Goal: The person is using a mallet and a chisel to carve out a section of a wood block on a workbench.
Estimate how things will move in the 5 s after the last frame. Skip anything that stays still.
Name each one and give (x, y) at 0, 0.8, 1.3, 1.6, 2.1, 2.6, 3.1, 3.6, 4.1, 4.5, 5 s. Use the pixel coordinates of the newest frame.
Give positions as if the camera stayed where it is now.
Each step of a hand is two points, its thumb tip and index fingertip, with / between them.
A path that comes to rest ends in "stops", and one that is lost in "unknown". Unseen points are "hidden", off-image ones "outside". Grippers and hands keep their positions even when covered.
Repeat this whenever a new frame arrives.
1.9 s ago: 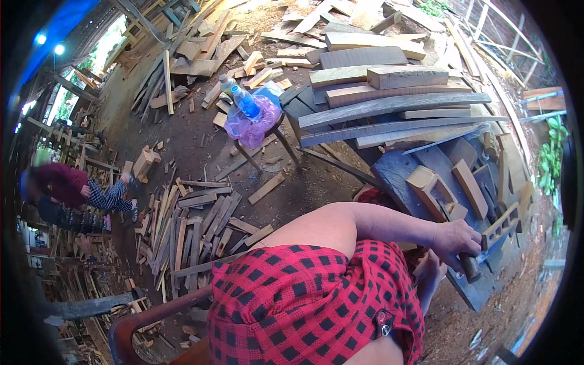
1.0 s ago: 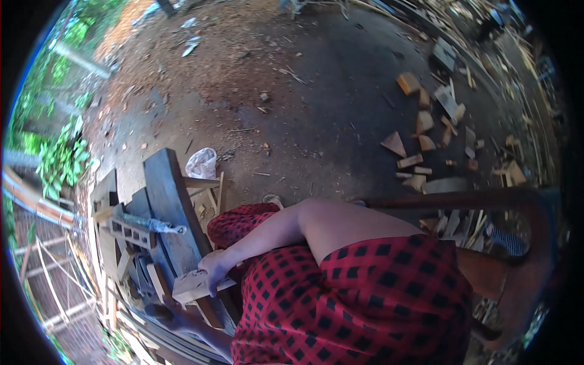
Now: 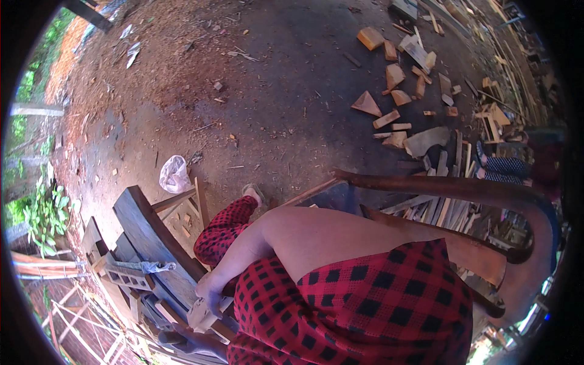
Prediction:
chisel with dark wooden handle: (177, 339) outside outside (196, 335) (185, 316) (187, 315) (193, 312) (196, 313) (198, 316) stops
long wood block mallet: (206, 313) (209, 310) (208, 297) (216, 285) (210, 278) (162, 288) (166, 285) (158, 270) (132, 276) (151, 280) (119, 278)
left hand: (173, 329)/(176, 333) (191, 358)/(191, 361) outside (189, 325)/(182, 336) (179, 306)/(172, 315) (182, 305)/(175, 312) (188, 301)/(182, 308) (193, 302)/(186, 309) (193, 305)/(189, 310) (194, 306)/(188, 313) (196, 309)/(190, 316)
right hand: (223, 317)/(213, 299) (227, 314)/(211, 294) (221, 301)/(204, 283) (220, 296)/(204, 283) (214, 286)/(199, 274) (177, 290)/(158, 273) (173, 289)/(156, 268) (175, 274)/(154, 253) (161, 282)/(136, 264) (170, 281)/(145, 268) (149, 283)/(125, 267)

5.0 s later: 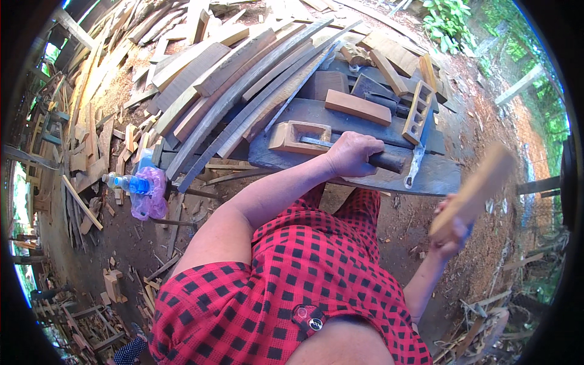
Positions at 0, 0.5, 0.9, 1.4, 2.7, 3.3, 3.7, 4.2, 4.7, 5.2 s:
chisel with dark wooden handle: (358, 153) (353, 152) (349, 151) (346, 151) (341, 148) (261, 87) (268, 86) (284, 90) (273, 87) (240, 101)
long wood block mallet: (472, 193) (495, 212) (477, 196) (479, 196) (398, 181) (414, 193) (415, 176) (287, 56) (274, 34) (296, 70)
right hand: (453, 222)/(463, 193) (472, 228)/(475, 200) (462, 220)/(464, 196) (458, 220)/(467, 196) (389, 210)/(400, 185) (404, 218)/(416, 197) (407, 202)/(423, 174) (309, 84)/(312, 33) (292, 64)/(310, 15) (321, 112)/(329, 54)

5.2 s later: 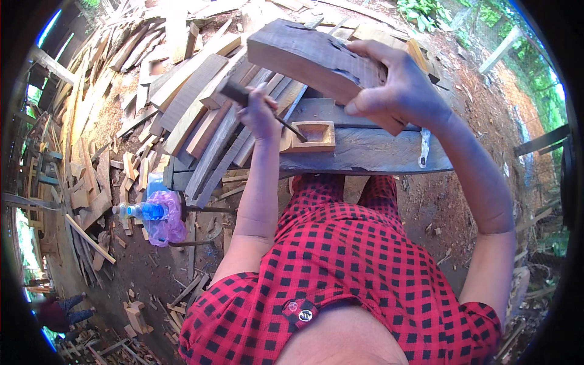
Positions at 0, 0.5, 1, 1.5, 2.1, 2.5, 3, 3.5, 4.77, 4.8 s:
chisel with dark wooden handle: (258, 108) (288, 83) (297, 88) (310, 86) (310, 94) (309, 94) (315, 93) (325, 90) (307, 96) (307, 95)
long wood block mallet: (327, 71) (409, 82) (411, 49) (366, 7) (337, 55) (342, 53) (350, 56) (361, 60) (315, 69) (315, 67)
left hand: (263, 87)/(257, 91) (312, 81)/(304, 81) (320, 89)/(313, 91) (329, 91)/(323, 84) (331, 91)/(331, 71) (332, 90)/(330, 75) (340, 89)/(336, 76) (346, 94)/(344, 79) (334, 97)/(323, 90) (333, 97)/(323, 91)
right hand: (361, 108)/(351, 54) (433, 133)/(436, 73) (429, 94)/(433, 28) (377, 44)/outside (371, 93)/(352, 50) (376, 90)/(360, 44) (383, 93)/(369, 47) (389, 98)/(380, 51) (344, 96)/(342, 38) (346, 100)/(345, 43)

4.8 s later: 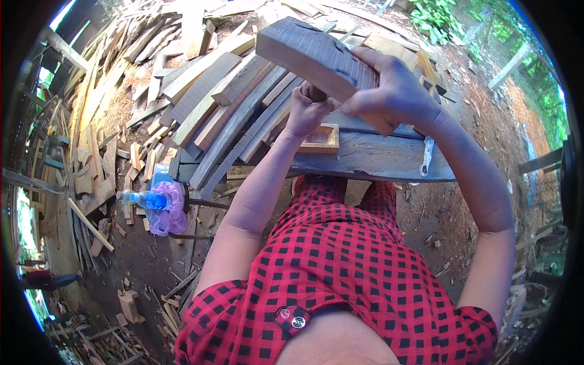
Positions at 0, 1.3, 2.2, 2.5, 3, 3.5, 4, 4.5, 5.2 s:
chisel with dark wooden handle: (315, 96) (270, 96) (314, 90) (322, 90) (319, 94) (268, 102) (310, 83) (319, 90) (319, 91)
long wood block mallet: (322, 68) (349, 153) (360, 145) (462, 79) (351, 60) (337, 143) (340, 139) (342, 143) (410, 85)
left hand: (339, 99)/(330, 93) (276, 81)/(268, 81) (334, 96)/(328, 98) (340, 102)/(332, 100) (338, 100)/(328, 98) (278, 85)/(271, 90) (333, 87)/(325, 90) (340, 97)/(333, 98) (338, 101)/(332, 101)
right hand: (349, 100)/(351, 48) (351, 178)/(363, 150) (365, 164)/(371, 140) (433, 98)/(434, 56) (371, 111)/(382, 59) (341, 163)/(354, 139) (342, 160)/(349, 141) (341, 162)/(347, 142) (404, 113)/(405, 85)

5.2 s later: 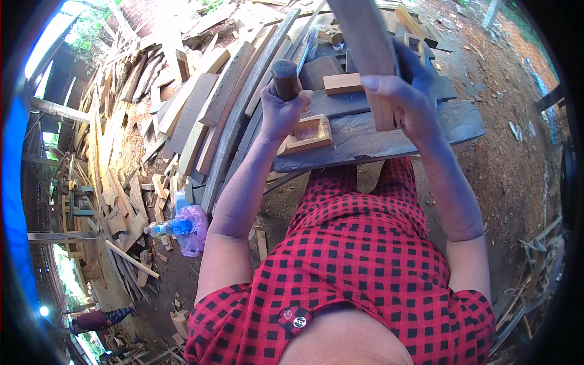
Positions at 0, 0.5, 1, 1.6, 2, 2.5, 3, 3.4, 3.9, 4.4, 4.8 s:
chisel with dark wooden handle: (287, 89) (314, 94) (298, 81) (300, 89) (302, 87) (303, 92) (301, 91) (267, 96) (289, 72) (291, 81) (284, 85)
long wood block mallet: (370, 53) (386, 51) (385, 67) (351, 77) (344, 71) (346, 74) (365, 49) (348, 89) (375, 83) (385, 81) (383, 89)
left hand: (310, 93)/(303, 95) (328, 102)/(326, 94) (319, 89)/(311, 91) (327, 93)/(319, 90) (325, 90)/(321, 88) (325, 96)/(321, 91) (320, 97)/(315, 95) (290, 91)/(280, 89) (312, 72)/(301, 73) (315, 76)/(302, 73) (296, 60)/(280, 59)
right hand: (369, 90)/(369, 53) (382, 94)/(376, 37) (411, 120)/(409, 62) (377, 120)/(382, 53) (372, 110)/(377, 56) (365, 111)/(373, 50) (383, 103)/(385, 49) (363, 124)/(370, 83) (392, 127)/(396, 79) (402, 126)/(404, 81) (398, 133)/(399, 88)

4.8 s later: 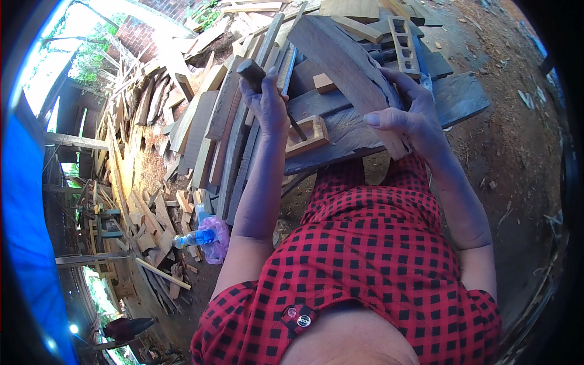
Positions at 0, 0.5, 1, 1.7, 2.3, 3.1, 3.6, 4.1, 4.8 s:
chisel with dark wooden handle: (268, 93) (268, 93) (248, 100) (256, 104) (262, 110) (258, 111) (255, 117) (249, 128) (253, 125)
long wood block mallet: (351, 79) (351, 86) (347, 89) (287, 54) (234, 80) (209, 67) (171, 71) (212, 104) (123, 101)
left hand: (274, 68)/(261, 70) (265, 72)/(262, 76) (256, 78)/(252, 88) (277, 90)/(267, 95) (286, 101)/(275, 93) (277, 102)/(269, 103) (272, 103)/(261, 99) (263, 105)/(257, 106) (258, 108)/(253, 106)
right hand: (371, 120)/(372, 74) (371, 123)/(374, 81) (367, 129)/(370, 84) (309, 104)/(311, 39) (279, 110)/(264, 53) (253, 111)/(243, 48) (246, 108)/(230, 64) (236, 130)/(234, 85) (186, 134)/(190, 87)

